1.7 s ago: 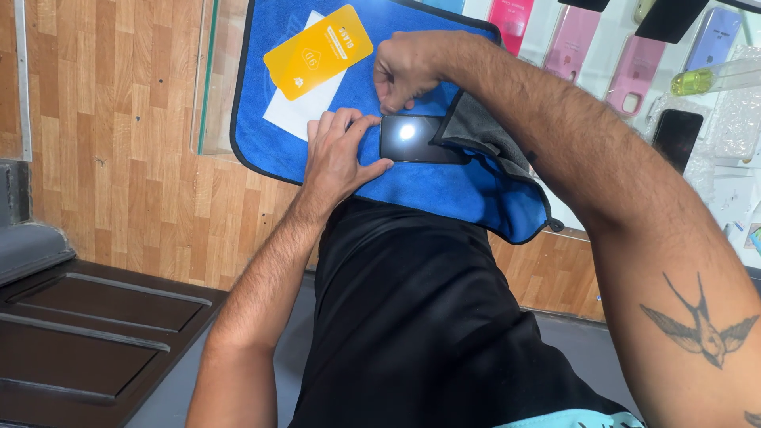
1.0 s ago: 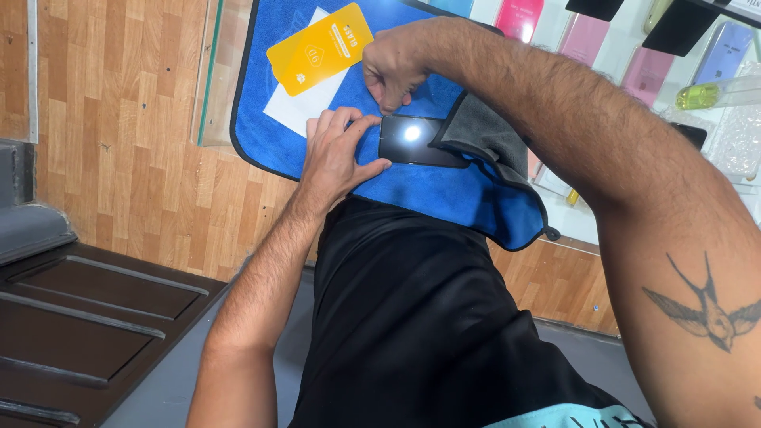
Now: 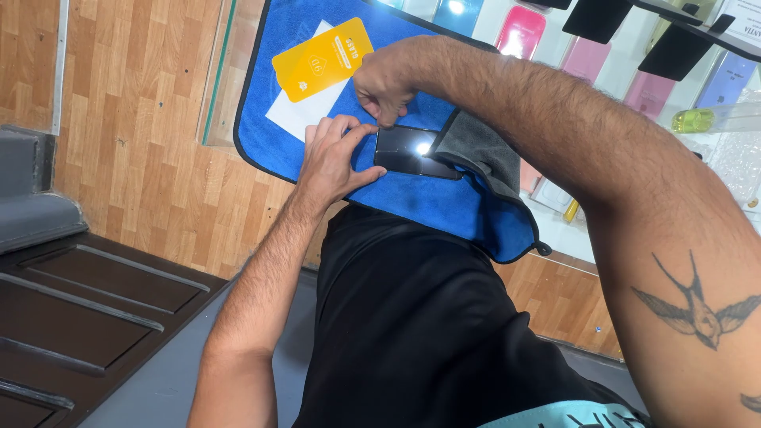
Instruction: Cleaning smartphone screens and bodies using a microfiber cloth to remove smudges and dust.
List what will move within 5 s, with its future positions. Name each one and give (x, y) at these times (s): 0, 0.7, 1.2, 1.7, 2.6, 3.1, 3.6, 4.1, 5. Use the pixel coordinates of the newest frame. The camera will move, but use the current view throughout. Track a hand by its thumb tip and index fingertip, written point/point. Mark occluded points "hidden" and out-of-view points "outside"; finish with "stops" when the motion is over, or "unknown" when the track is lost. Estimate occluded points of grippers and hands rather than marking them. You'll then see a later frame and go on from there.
blue and gray microfiber cloth: (386, 119) (396, 119) (401, 115) stops
left hand: (383, 173)/(376, 130) (381, 172)/(375, 127) (376, 140)/(388, 137) (378, 144)/(389, 136) (382, 145)/(388, 135) (386, 145)/(386, 138) (376, 140)/(389, 136) stops
right hand: (389, 125)/(388, 121) (402, 170)/(410, 109) (407, 184)/(414, 133) stops

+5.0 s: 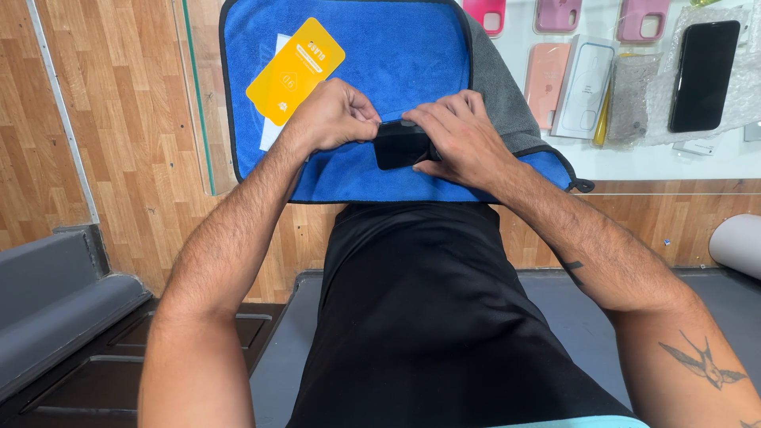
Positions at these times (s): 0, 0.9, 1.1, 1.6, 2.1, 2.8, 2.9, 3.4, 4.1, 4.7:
light blue smartphone: (417, 143) (418, 142) (417, 142) (417, 130) (406, 134) (417, 134) (418, 134) (426, 134) (432, 137) (405, 130)
blue and gray microfiber cloth: (392, 97) (391, 97) (390, 98) (381, 97) (369, 99) (367, 98) (369, 96) (393, 96) (401, 100) (398, 95)
left hand: (371, 133)/(378, 129) (381, 140)/(378, 131) (381, 149)/(381, 129) (375, 143)/(370, 103) (379, 159)/(361, 78) (382, 160)/(366, 68) (381, 159)/(372, 75) (395, 159)/(413, 90) (396, 159)/(410, 101) (378, 156)/(382, 104)
right hand: (412, 166)/(407, 116) (417, 167)/(405, 116) (416, 166)/(407, 113) (417, 159)/(436, 95) (393, 169)/(390, 129) (365, 168)/(367, 125) (384, 169)/(385, 129) (441, 170)/(450, 129) (477, 168)/(478, 138) (455, 122)/(451, 103)

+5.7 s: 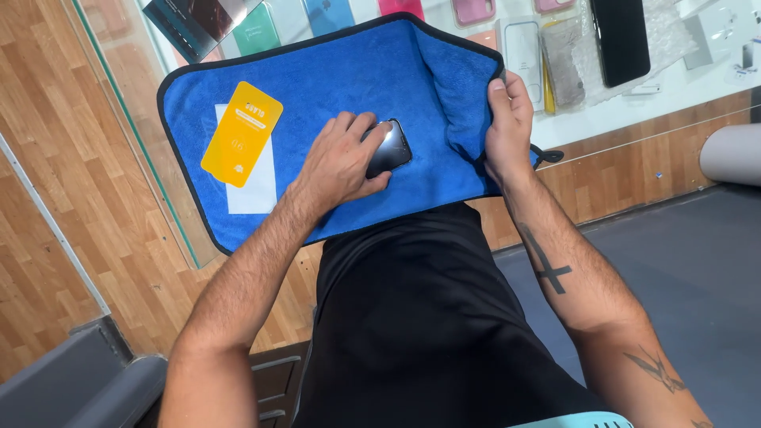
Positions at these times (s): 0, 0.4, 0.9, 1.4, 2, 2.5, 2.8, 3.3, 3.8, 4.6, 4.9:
left hand: (387, 173)/(387, 125) (386, 173)/(391, 123) (385, 173)/(394, 125) (388, 176)/(392, 126) (389, 175)/(386, 129) (389, 175)/(392, 125) (387, 176)/(394, 124) (386, 175)/(378, 125) (374, 175)/(361, 114) (375, 180)/(367, 129) (375, 180)/(363, 128)
right hand: (498, 81)/(487, 72) (499, 81)/(487, 72) (496, 83)/(483, 75) (493, 86)/(481, 77) (492, 88)/(481, 78) (491, 88)/(480, 77) (492, 88)/(480, 76) (493, 87)/(482, 76) (382, 146)/(379, 128) (407, 113)/(394, 110) (392, 124)/(399, 123)

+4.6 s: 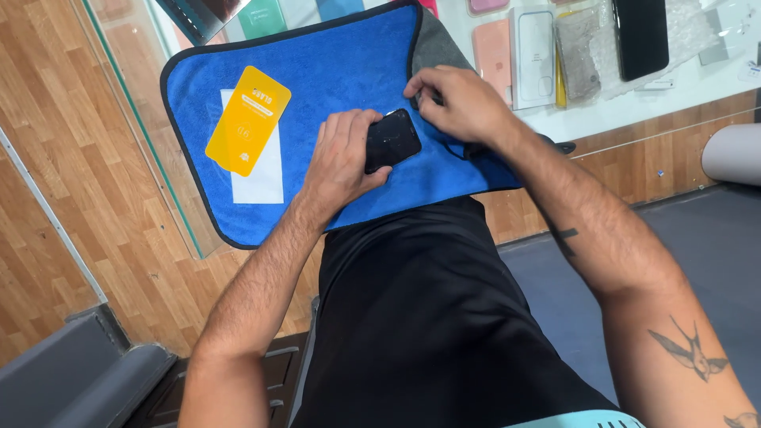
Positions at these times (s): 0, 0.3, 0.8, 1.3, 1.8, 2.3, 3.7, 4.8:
light blue smartphone: (383, 144) (381, 143) (378, 146) (379, 148) (380, 149) (381, 145) (375, 149) (358, 159)
left hand: (385, 172)/(379, 119) (385, 172)/(374, 118) (385, 175)/(375, 118) (385, 176)/(377, 117) (387, 175)/(377, 116) (388, 175)/(376, 112) (380, 171)/(366, 96) (348, 186)/(327, 116)
right hand: (421, 103)/(407, 100) (405, 114)/(411, 114) (402, 116)/(410, 110) (401, 119)/(410, 109) (397, 122)/(410, 105) (402, 103)/(407, 104) (389, 138)/(384, 124) (377, 179)/(364, 167)

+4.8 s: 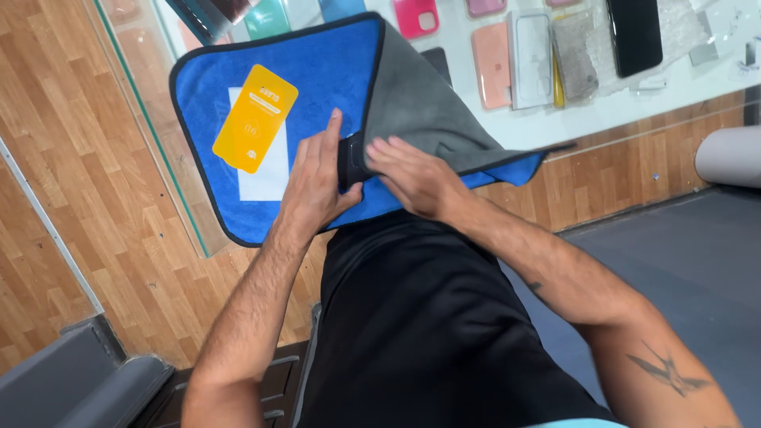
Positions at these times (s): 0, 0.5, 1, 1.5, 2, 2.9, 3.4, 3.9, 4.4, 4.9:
light blue smartphone: (366, 155) (362, 157) (372, 152) (382, 150) (376, 139) (390, 132) (412, 125) (380, 121) (366, 134) (379, 130)
blue and gray microfiber cloth: (351, 125) (347, 130) (347, 127) (372, 126) (370, 126) (392, 115) (392, 115) (392, 115) (392, 115) (365, 124)
left hand: (356, 182)/(337, 112) (355, 183)/(335, 111) (356, 185)/(339, 113) (359, 187)/(342, 125) (374, 177)/(331, 129) (410, 169)/(353, 141) (437, 164)/(382, 133) (387, 170)/(345, 159) (401, 170)/(327, 156) (388, 176)/(337, 147)
right hand: (386, 173)/(373, 161) (387, 173)/(375, 163) (418, 169)/(407, 161) (595, 64)/(613, 35) (519, 84)/(527, 56) (472, 88)/(484, 40) (478, 89)/(490, 46) (483, 88)/(496, 49) (536, 35)/outside (478, 38)/(479, 32)

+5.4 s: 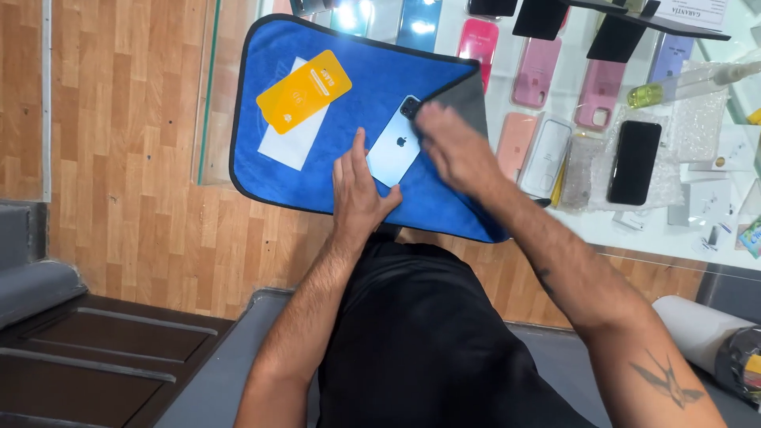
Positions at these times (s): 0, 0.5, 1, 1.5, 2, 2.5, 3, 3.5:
light blue smartphone: (400, 141) (404, 142) (411, 139) (398, 132) (376, 129) (371, 126) (426, 140) (454, 156)
blue and gray microfiber cloth: (375, 131) (374, 134) (400, 141) stops
left hand: (395, 187)/(361, 129) (395, 186)/(367, 126) (410, 174)/(391, 108) (378, 148)/(379, 110) (360, 151)/(372, 111) (337, 152)/(389, 104) (399, 177)/(437, 116) (445, 190)/(447, 141)
right hand: (419, 149)/(412, 124) (432, 174)/(421, 156) (606, 158)/(647, 137) (495, 164)/(506, 146) (434, 168)/(439, 151) (435, 182)/(443, 163) (493, 199)/(500, 180) (673, 130)/(702, 107)

